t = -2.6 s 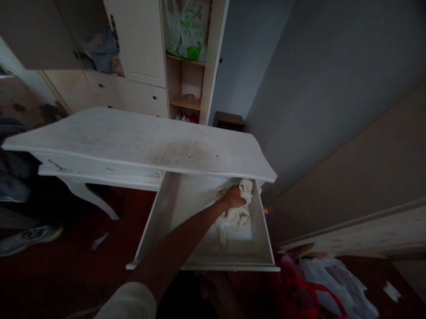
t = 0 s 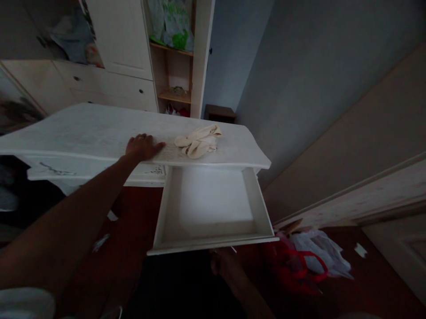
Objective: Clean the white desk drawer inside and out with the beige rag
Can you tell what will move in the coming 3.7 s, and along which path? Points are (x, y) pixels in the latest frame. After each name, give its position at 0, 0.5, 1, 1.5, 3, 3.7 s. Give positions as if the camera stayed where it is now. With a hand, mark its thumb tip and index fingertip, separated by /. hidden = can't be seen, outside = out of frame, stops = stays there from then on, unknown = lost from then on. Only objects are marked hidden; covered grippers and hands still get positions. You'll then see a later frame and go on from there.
white desk drawer: (213, 208) (213, 207) (214, 201) (213, 184) (212, 172) (212, 172)
left hand: (164, 144)/(152, 142) (164, 143)/(152, 141) (165, 143)/(153, 141) (164, 143)/(153, 141) (164, 144)/(153, 142) (147, 130)/(149, 143)
right hand: (215, 245)/(211, 253) (219, 242)/(213, 250) (220, 226)/(215, 235) (215, 193)/(213, 200) (236, 156)/(237, 160) (252, 139)/(251, 149)

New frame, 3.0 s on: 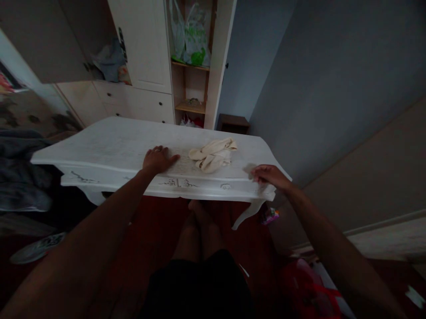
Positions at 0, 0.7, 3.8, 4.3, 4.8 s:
beige rag: (214, 155) (214, 155) (275, 210) (234, 204) (193, 197)
left hand: (179, 156)/(169, 153) (164, 144)/(165, 155) (279, 203)/(276, 198) unknown
right hand: (253, 172)/(253, 176) (269, 153)/(268, 163) (271, 154)/(269, 162) unknown

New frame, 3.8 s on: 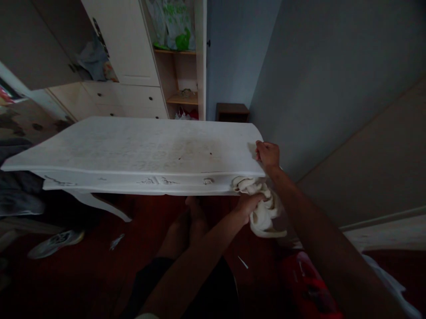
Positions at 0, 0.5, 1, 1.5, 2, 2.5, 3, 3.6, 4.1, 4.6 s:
beige rag: (261, 206) (214, 201) (169, 196) (185, 200) (215, 199) (245, 199) (262, 198) (184, 180) (186, 107) (208, 147)

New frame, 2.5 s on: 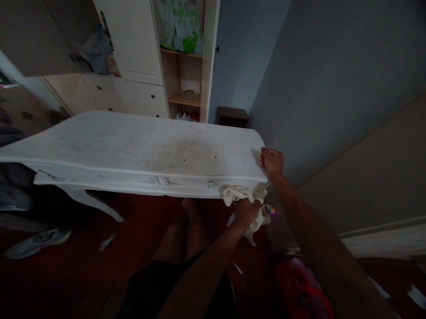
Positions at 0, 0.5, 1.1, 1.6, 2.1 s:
beige rag: (246, 204) (263, 204) (191, 182) (197, 108) (214, 150)
left hand: (256, 201)/(256, 208) (275, 202)/(274, 204) (199, 180)/(188, 164) (208, 96)/(199, 89) (206, 144)/(203, 153)

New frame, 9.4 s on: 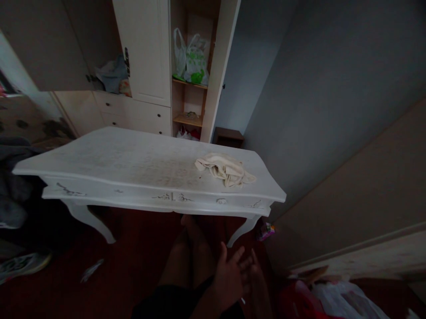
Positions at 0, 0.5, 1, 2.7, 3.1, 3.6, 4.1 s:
beige rag: (225, 169) (225, 169) (225, 169) hidden (232, 163) (245, 164) (245, 163)
left hand: (225, 244)/(248, 250) (228, 255)/(259, 281) (234, 254)/(257, 275) (215, 259)/(213, 259) (209, 250)/(211, 247) (206, 245)/(212, 243) (202, 196)/(219, 203)

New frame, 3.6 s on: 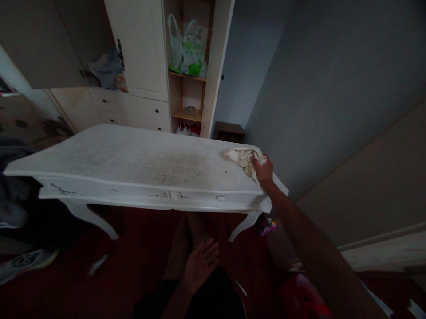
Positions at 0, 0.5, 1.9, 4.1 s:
left hand: (205, 242)/(212, 241) (200, 194)/(218, 201) (218, 206)/(221, 210) unknown

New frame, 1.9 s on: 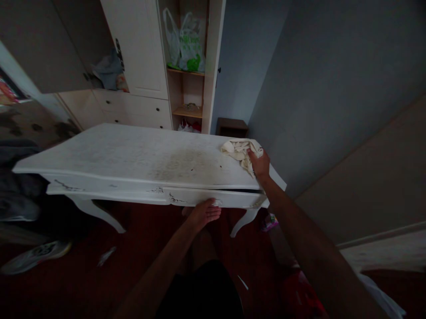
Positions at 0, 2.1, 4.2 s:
beige rag: (242, 152) (242, 154) (234, 231)
white desk drawer: (216, 198) hidden (216, 252)
right hand: (248, 149)/(252, 149) (248, 150)/(252, 150) (245, 223)/(243, 205)

